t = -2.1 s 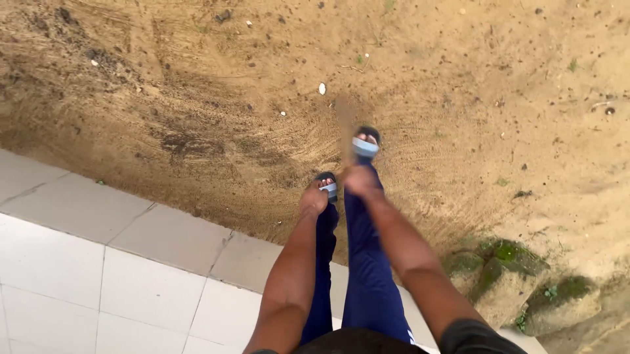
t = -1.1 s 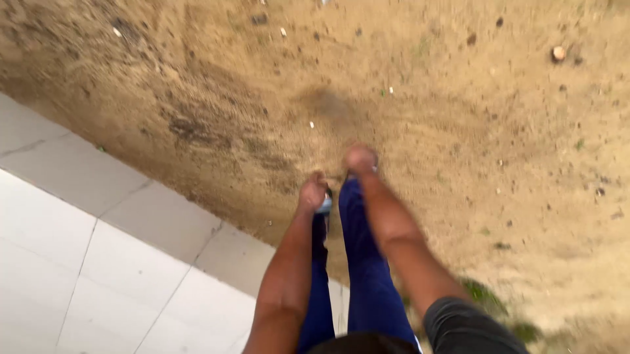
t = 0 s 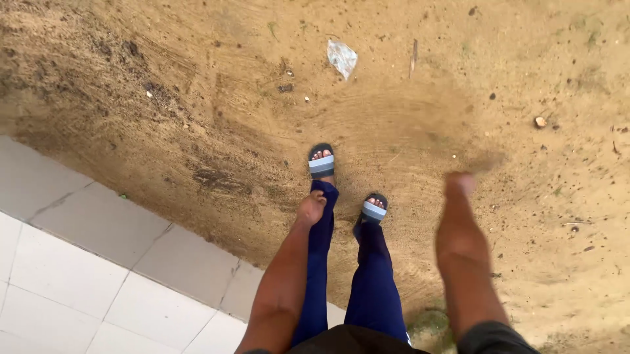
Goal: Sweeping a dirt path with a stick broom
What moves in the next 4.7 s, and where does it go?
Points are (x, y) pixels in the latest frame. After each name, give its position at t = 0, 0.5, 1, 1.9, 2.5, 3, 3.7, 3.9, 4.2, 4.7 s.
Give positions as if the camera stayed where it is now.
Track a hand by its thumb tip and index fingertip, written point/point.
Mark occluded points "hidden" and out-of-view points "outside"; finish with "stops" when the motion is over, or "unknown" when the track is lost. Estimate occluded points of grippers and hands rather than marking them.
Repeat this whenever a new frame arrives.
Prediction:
stick broom: (476, 165) (302, 107) (447, 85) (343, 36) (517, 57) outside outside outside outside outside
left hand: (312, 187)/(321, 181) (320, 175)/(321, 176) (334, 152)/(330, 146) (343, 106)/(339, 95) (356, 79)/(356, 80) (335, 30)/(340, 34) outside outside outside outside
right hand: (443, 171)/(449, 174) (320, 147)/(324, 149) (422, 127)/(424, 122) (350, 88)/(350, 91) (471, 82)/(481, 79) (405, 22)/(411, 10) outside outside outside outside

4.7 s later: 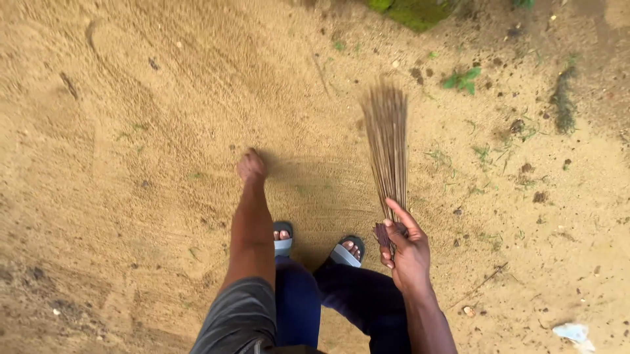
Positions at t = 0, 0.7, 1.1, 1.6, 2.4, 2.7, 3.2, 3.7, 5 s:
stick broom: (388, 152) (439, 155) (464, 122) (441, 129) (432, 121) (432, 121) (465, 136) (456, 124) (448, 191)
left hand: (254, 149)/(258, 162) (268, 150)/(262, 150) (361, 151)/(362, 147) (355, 131)/(351, 130) (369, 147)/(365, 148) (374, 139)/(374, 141) (416, 152)/(418, 140) (412, 155)/(408, 154) (378, 181)/(379, 169)
right hand: (384, 224)/(390, 199) (427, 219)/(430, 200) (443, 181)/(445, 166) (421, 191)/(422, 176) (414, 182)/(422, 162) (407, 177)/(425, 169) (427, 173)/(438, 172) (425, 163)/(435, 161) (434, 231)/(431, 233)

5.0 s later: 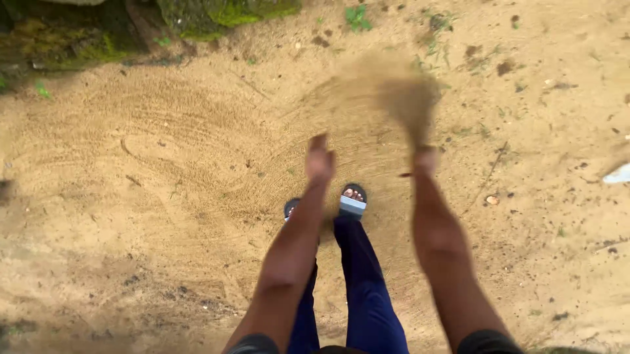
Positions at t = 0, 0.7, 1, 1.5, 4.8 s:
stick broom: (413, 110) (391, 148) (400, 124) (317, 99) outside
left hand: (323, 145)/(322, 133) (333, 185)/(326, 172) (321, 163)/(318, 159) (228, 167)/(228, 173) outside
right hand: (417, 153)/(416, 155) (391, 179)/(395, 178) (357, 166)/(358, 170) (330, 139)/(332, 141) outside

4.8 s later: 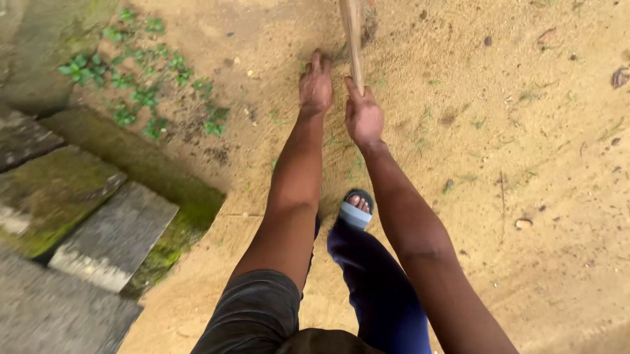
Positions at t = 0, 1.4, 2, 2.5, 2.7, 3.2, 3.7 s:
stick broom: (353, 41) (299, 108) (309, 128) (379, 132) (416, 130) (415, 126) (405, 146)
leafy green weed: hidden (278, 164) (282, 168) (314, 172) (358, 147) (345, 140) (380, 132)
left hand: (338, 77)/(327, 51) (264, 160)/(259, 165) (274, 170)/(274, 173) (317, 163)/(316, 154) (358, 139)/(354, 134) (338, 132)/(329, 137) (386, 123)/(383, 122)
right hand: (352, 96)/(348, 78) (318, 176)/(308, 160) (322, 185)/(314, 170) (359, 194)/(360, 176) (379, 187)/(384, 173) (383, 181)/(387, 167) (377, 205)/(382, 190)

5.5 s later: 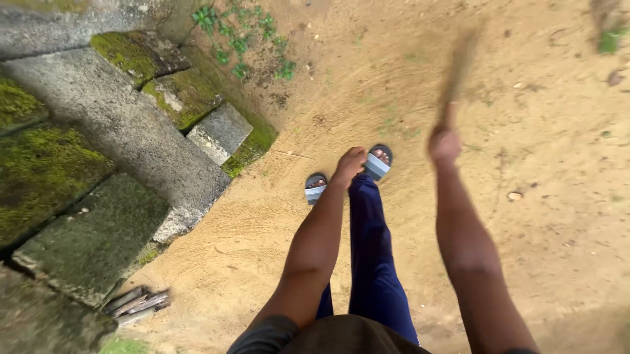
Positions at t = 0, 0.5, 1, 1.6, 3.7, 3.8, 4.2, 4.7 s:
stick broom: (456, 81) (337, 114) (268, 93) (283, 61) outside outside outside (627, 13)
left hand: (367, 153)/(364, 148) (348, 139)/(349, 145) (307, 132)/(292, 123) (301, 98)/(294, 103) (453, 8)/(459, 8) (421, 20)/(422, 8) (467, 13)/outside (565, 31)/(564, 21)
right hand: (449, 131)/(449, 116) (357, 141)/(357, 137) (335, 142)/(336, 148) (337, 149)/(333, 156) (450, 93)/(429, 99) (450, 92)/(429, 99) (461, 95)/(441, 100) (491, 110)/(469, 108)

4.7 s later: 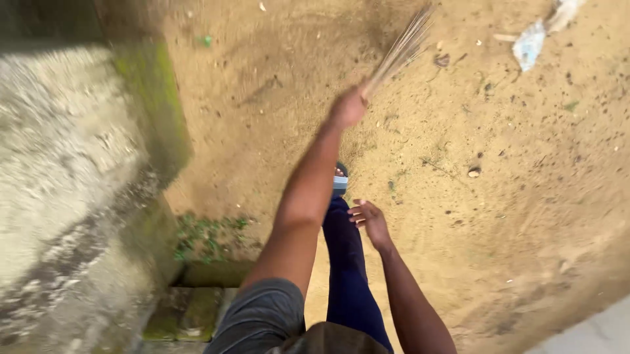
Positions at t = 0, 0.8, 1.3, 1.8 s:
stick broom: (396, 55) (379, 159) (379, 180) (389, 221)
left hand: (366, 104)/(364, 91) (303, 182)/(301, 174) (307, 191)/(302, 187) (313, 228)/(314, 221)
right hand: (362, 200)/(354, 200) (333, 166)/(322, 164) (332, 180)/(326, 183) (342, 213)/(334, 213)

